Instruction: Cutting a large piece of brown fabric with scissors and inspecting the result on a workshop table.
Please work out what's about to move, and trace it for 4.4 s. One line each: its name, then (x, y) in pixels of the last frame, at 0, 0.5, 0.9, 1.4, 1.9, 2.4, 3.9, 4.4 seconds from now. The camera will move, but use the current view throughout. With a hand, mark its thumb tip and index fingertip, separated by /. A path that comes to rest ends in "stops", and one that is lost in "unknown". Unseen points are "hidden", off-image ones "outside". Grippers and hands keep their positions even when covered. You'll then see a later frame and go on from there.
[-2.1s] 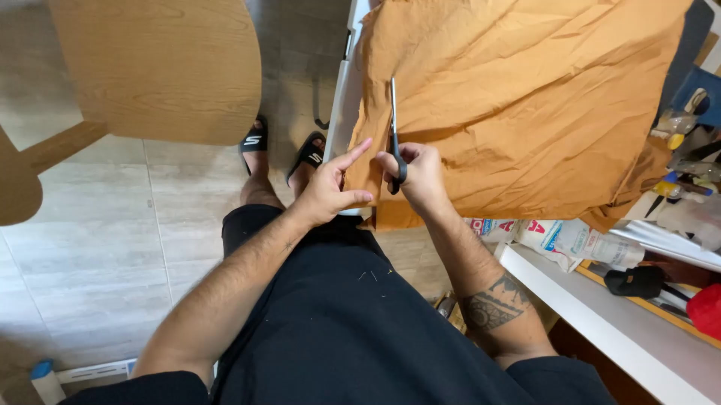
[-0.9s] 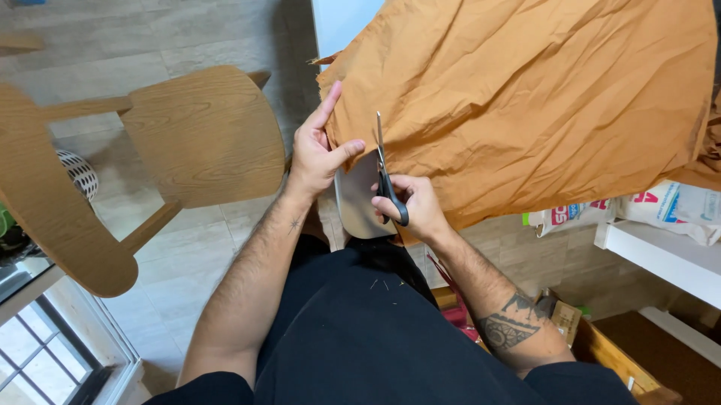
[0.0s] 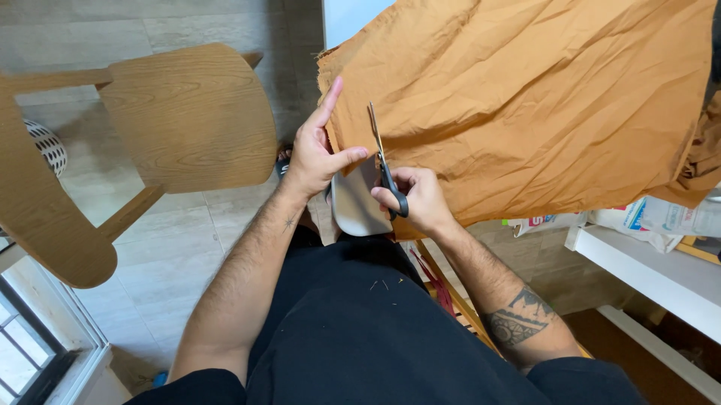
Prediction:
black-handled scissors: (382, 162) (376, 157) (372, 156) (369, 150) (365, 141) (358, 136) (350, 117) (347, 109)
large orange-brown fabric: (518, 110) (516, 102) (514, 104) (516, 100) (520, 98) (516, 96) (518, 93) (523, 94)
left hand: (371, 153)/(338, 80) (366, 153)/(328, 78) (364, 155)/(327, 80) (362, 160)/(325, 86) (362, 168)/(330, 96) (357, 170)/(325, 102) (353, 195)/(328, 127) (357, 200)/(331, 132)
right hand: (373, 193)/(374, 188) (368, 189)/(369, 186) (364, 188)/(368, 187) (357, 181)/(364, 183) (355, 172)/(361, 177) (348, 166)/(358, 174) (338, 146)/(346, 150) (335, 137)/(343, 143)

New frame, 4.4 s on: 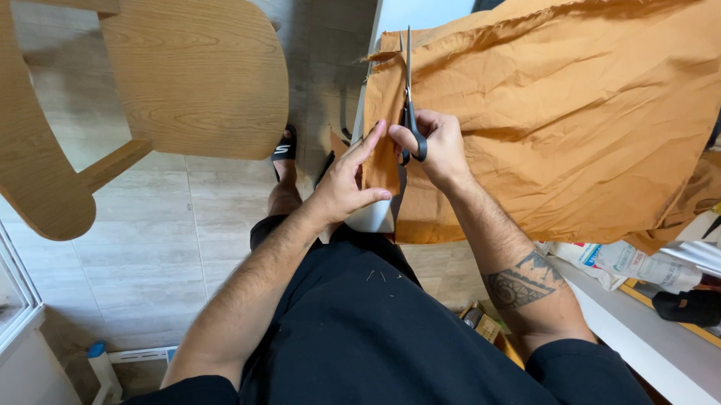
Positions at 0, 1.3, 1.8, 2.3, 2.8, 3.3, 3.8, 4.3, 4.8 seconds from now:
black-handled scissors: (408, 101) (448, 259) (625, 296) outside (469, 260) (447, 259) (421, 253) (467, 279) (501, 311)
large orange-brown fabric: (546, 124) (544, 142) (544, 142) (544, 142) (544, 142) (493, 158) (515, 163) (556, 199) (540, 220)
long fabric strip: hidden (350, 280) (501, 281) hidden hidden hidden hidden hidden hidden
left hand: (395, 196)/(384, 122) (402, 318)/(438, 279) (414, 308)/(437, 287) (662, 226)/(712, 188) (355, 148)/(341, 117) (398, 182)/(394, 168) (434, 202)/(429, 189) (496, 234)/(494, 227) (438, 326)/(436, 300)
right hand: (389, 128)/(394, 136) (410, 289)/(411, 248) (598, 290)/(607, 279) outside (454, 258)/(463, 253) (434, 249)/(441, 249) (409, 244)/(418, 244) (447, 281)/(455, 277) (476, 313)/(482, 313)

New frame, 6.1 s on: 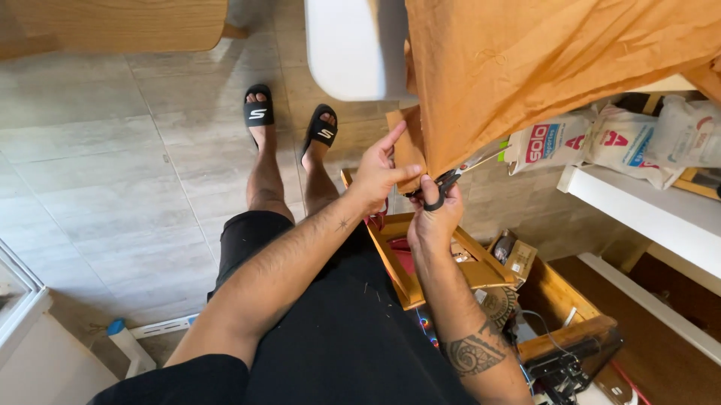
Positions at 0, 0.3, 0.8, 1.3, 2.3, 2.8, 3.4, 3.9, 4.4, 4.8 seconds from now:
black-handled scissors: (453, 177) (450, 195) (464, 195) (458, 227) outside outside outside outside (619, 83) (549, 103)
large orange-brown fabric: (518, 56) (529, 56) (531, 55) (558, 11) outside outside outside outside outside outside
left hand: (422, 170)/(402, 120) (413, 174)/(390, 119) (407, 179)/(388, 133) (429, 163)/(422, 106) (450, 144)/(457, 132) unknown
right hand: (423, 175)/(435, 179) (421, 205)/(431, 192) (439, 203)/(445, 192) (434, 232)/(440, 221) outside outside outside outside (579, 117)/(588, 78) (540, 137)/(530, 104)

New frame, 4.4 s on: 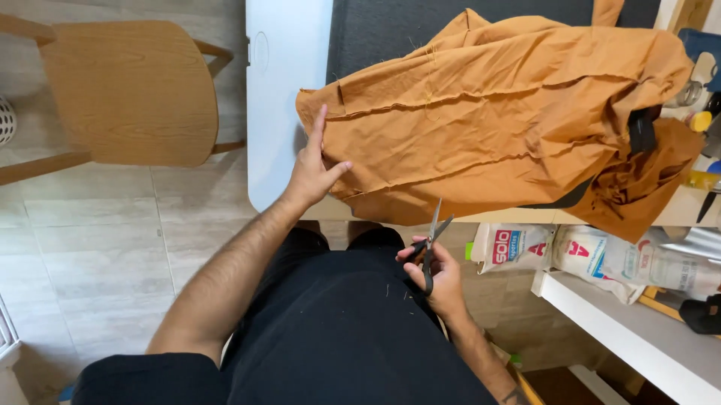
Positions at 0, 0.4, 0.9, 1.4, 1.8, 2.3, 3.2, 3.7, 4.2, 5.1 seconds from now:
black-handled scissors: (430, 244) (402, 247) (375, 230) (372, 221) (372, 220) (372, 221) (370, 217) (369, 208) (367, 197) (366, 190)
large orange-brown fabric: (490, 118) (492, 135) (477, 149) (469, 154) (466, 153) stops
left hand: (350, 167)/(324, 106) (361, 188)/(331, 137) (357, 196)/(349, 160) (361, 198)/(346, 159) (357, 199)/(344, 161) (358, 199)/(344, 161) (357, 201)/(343, 163) (356, 202)/(342, 164) (355, 206)/(342, 166) (355, 209)/(340, 171)
right hand: (403, 265)/(414, 237) (394, 271)/(391, 245) (368, 251)/(364, 238) (363, 244)/(362, 233) (364, 241)/(364, 238) (365, 242)/(367, 240) (362, 235)/(365, 238) (361, 229)/(364, 231) (358, 218)/(359, 220) (354, 212)/(358, 213)

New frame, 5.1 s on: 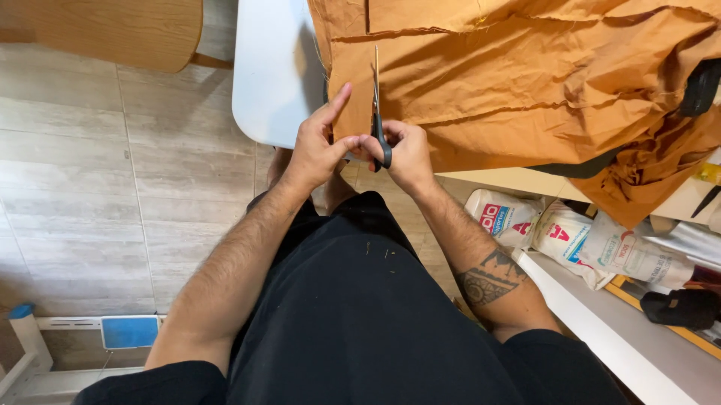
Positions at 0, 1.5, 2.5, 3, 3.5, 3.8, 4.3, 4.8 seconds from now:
black-handled scissors: (376, 113) (374, 82) (456, 200) (481, 195) (493, 123) (498, 109) outside outside
large orange-brown fabric: (507, 77) (514, 66) (526, 64) (533, 64) (533, 67) (543, 77) (575, 135) (580, 101)
left hand: (359, 137)/(348, 82) (362, 149)/(348, 96) (353, 151)/(343, 131) (371, 158)/(359, 148) (370, 170)/(360, 169) (375, 203)/(370, 204) (508, 268)/(481, 222) (473, 198)/(473, 158)
right hand: (358, 138)/(362, 141) (360, 109)/(366, 110) (428, 209)/(438, 198) (453, 199)/(477, 182) (501, 120)/(505, 102) (507, 111)/(512, 96) outside outside

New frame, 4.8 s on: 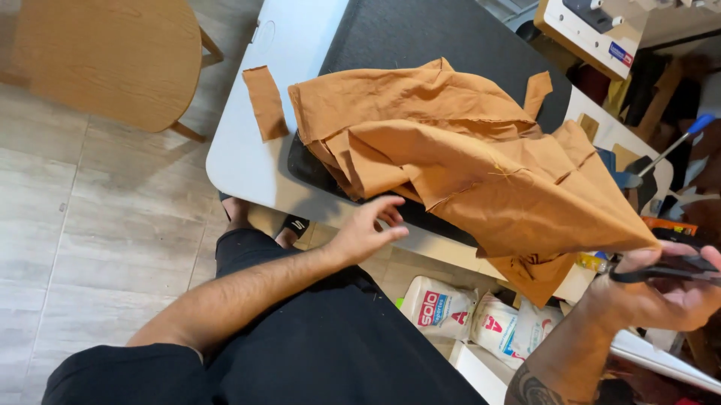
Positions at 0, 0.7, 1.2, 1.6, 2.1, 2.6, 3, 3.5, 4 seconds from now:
black-handled scissors: (674, 270) (700, 255) (712, 235) (707, 268) (528, 337) (495, 293) (516, 287) hidden hidden
large orange-brown fabric: (467, 158) (494, 157) (487, 150) (502, 142) (459, 146) (439, 150) (437, 143) (507, 28) (464, 108)
left hand: (405, 231)/(405, 203) (338, 140)/(338, 123) (346, 138)/(344, 139) outside outside (297, 24)/(297, 14) (323, 31)/(304, 29) outside (380, 219)/(377, 226)
right hand: (663, 248)/(700, 249) (717, 222)/(710, 227) (696, 214)/outside (699, 254)/outside (521, 323)/(528, 329) (480, 283)/(489, 286) (503, 275)/(514, 281) unknown

